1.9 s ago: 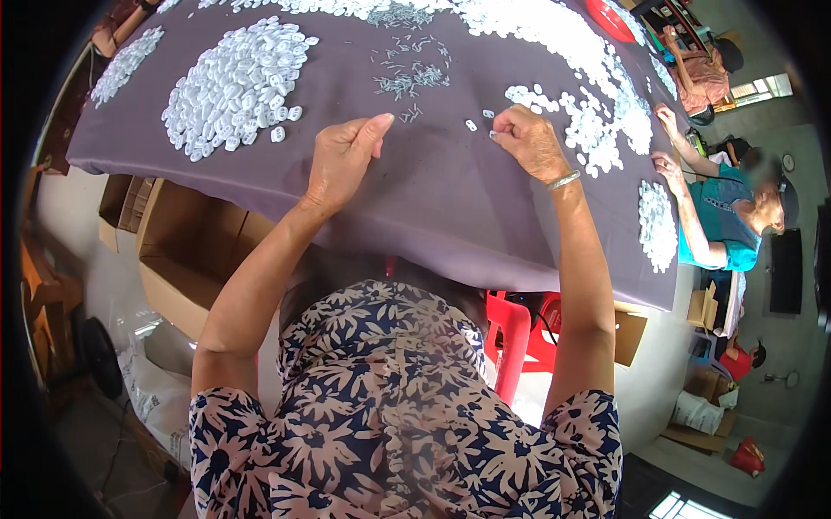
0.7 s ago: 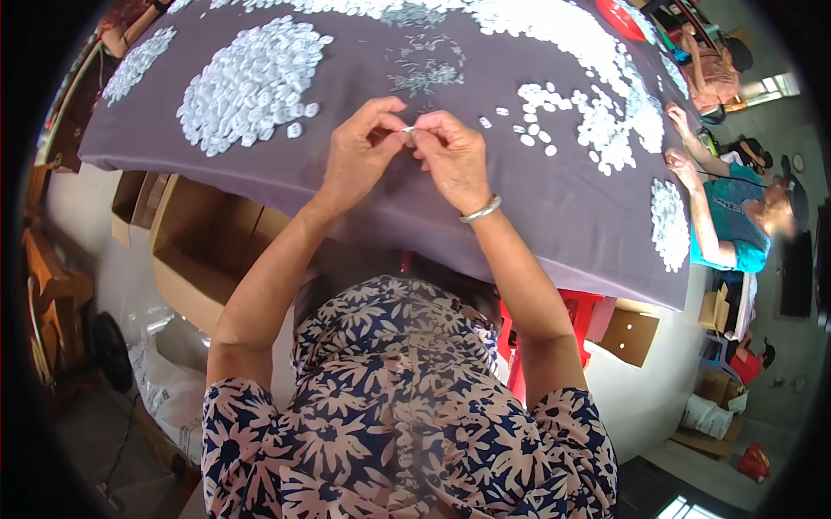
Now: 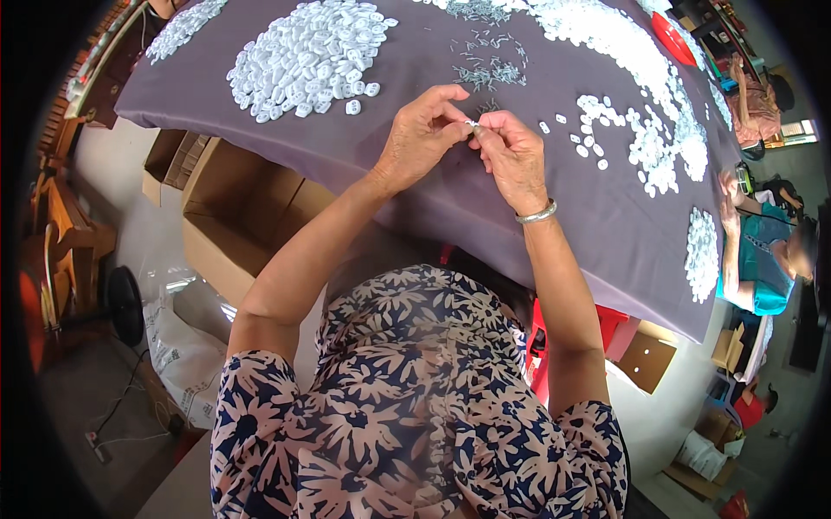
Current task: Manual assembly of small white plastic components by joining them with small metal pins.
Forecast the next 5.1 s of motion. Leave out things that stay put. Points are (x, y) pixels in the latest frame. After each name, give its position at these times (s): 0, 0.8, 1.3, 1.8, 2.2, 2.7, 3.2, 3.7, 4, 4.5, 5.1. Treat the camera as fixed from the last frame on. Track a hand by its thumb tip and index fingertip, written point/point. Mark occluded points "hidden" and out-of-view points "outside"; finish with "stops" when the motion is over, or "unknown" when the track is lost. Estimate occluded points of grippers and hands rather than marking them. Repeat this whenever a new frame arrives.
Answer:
small white plastic insert: (473, 123) (469, 128) (471, 127) (458, 116) (444, 102) (460, 110) (472, 122) stops
small metal pin: hidden hidden hidden hidden hidden (493, 107) (485, 112) (477, 119) stops
left hand: (467, 125)/(470, 97) (461, 128)/(459, 99) (463, 128)/(460, 99) (455, 120)/(448, 89) (441, 106)/(424, 77) (453, 114)/(443, 81) (464, 124)/(461, 91) (466, 127)/(463, 95) (466, 126)/(463, 95) (465, 125)/(464, 95) (466, 126)/(457, 91)
right hand: (480, 127)/(476, 129) (590, 136)/(594, 143) (591, 133)/(594, 138) (617, 145)/(619, 154) (590, 125)/(590, 122) (500, 103)/(504, 101) (514, 104)/(512, 107) (486, 110)/(479, 106) (482, 112)/(476, 111) (479, 113)/(474, 117) (477, 115)/(475, 121)

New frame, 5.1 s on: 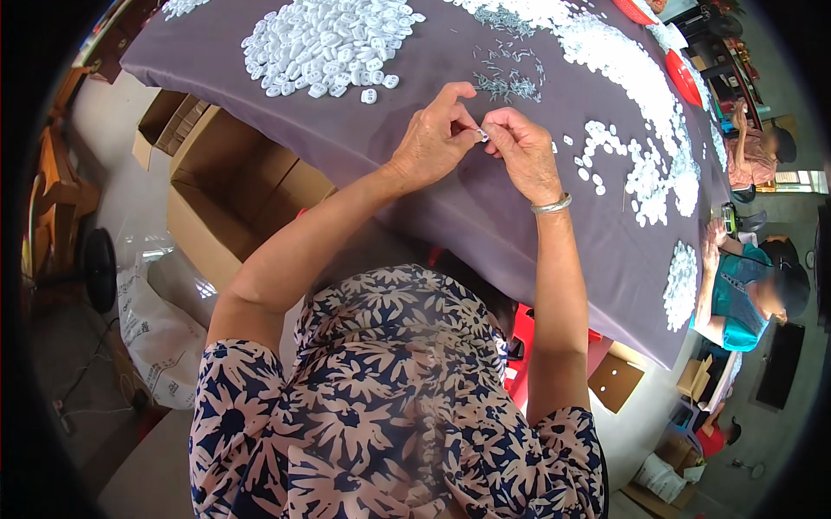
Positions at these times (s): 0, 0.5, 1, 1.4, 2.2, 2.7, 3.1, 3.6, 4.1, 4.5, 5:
small white plastic insert: (483, 135) (480, 135) (478, 134) (477, 135) (476, 133) (475, 134) (465, 133) (462, 134) (460, 135) (481, 131) (480, 136)
oval white plastic shell: hidden hidden hidden (577, 169) (574, 175) (509, 151) (497, 157) (511, 155) (488, 107) (492, 113) (485, 119)
left hand: (475, 132)/(471, 96) (467, 129)/(457, 94) (469, 132)/(463, 99) (469, 131)/(463, 101) (468, 131)/(465, 101) (464, 131)/(464, 101) (457, 131)/(459, 100) unknown
right hand: (487, 124)/(484, 128) (482, 120)/(483, 122) (591, 162)/(588, 159) (578, 172)/(585, 167) (576, 175)/(581, 174) (514, 153)/(519, 152) (504, 162)/(512, 160) (510, 160)/(517, 157) (500, 111)/(503, 108) (498, 111)/(494, 108) (491, 116)/(490, 113)

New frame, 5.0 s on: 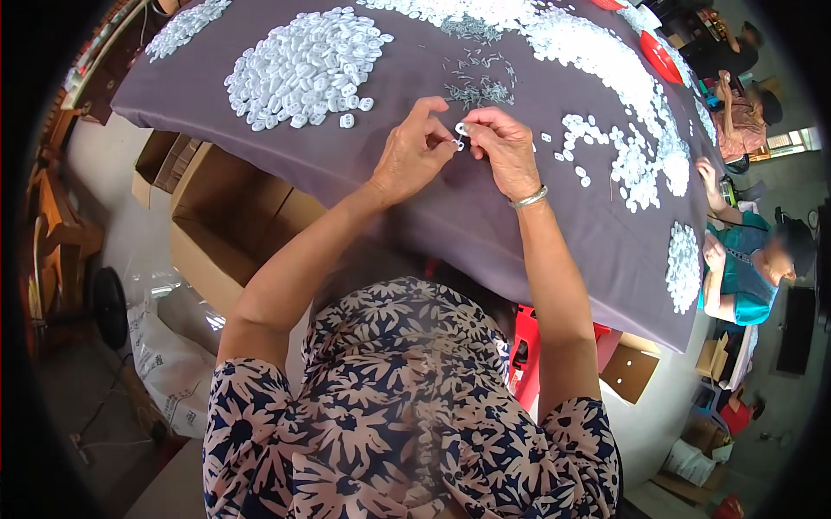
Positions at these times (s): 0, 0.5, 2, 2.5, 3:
right hand: (467, 124)/(466, 122) (469, 127)/(464, 122) (465, 130)/(464, 126) (463, 130)/(460, 127) (455, 140)/(451, 132)

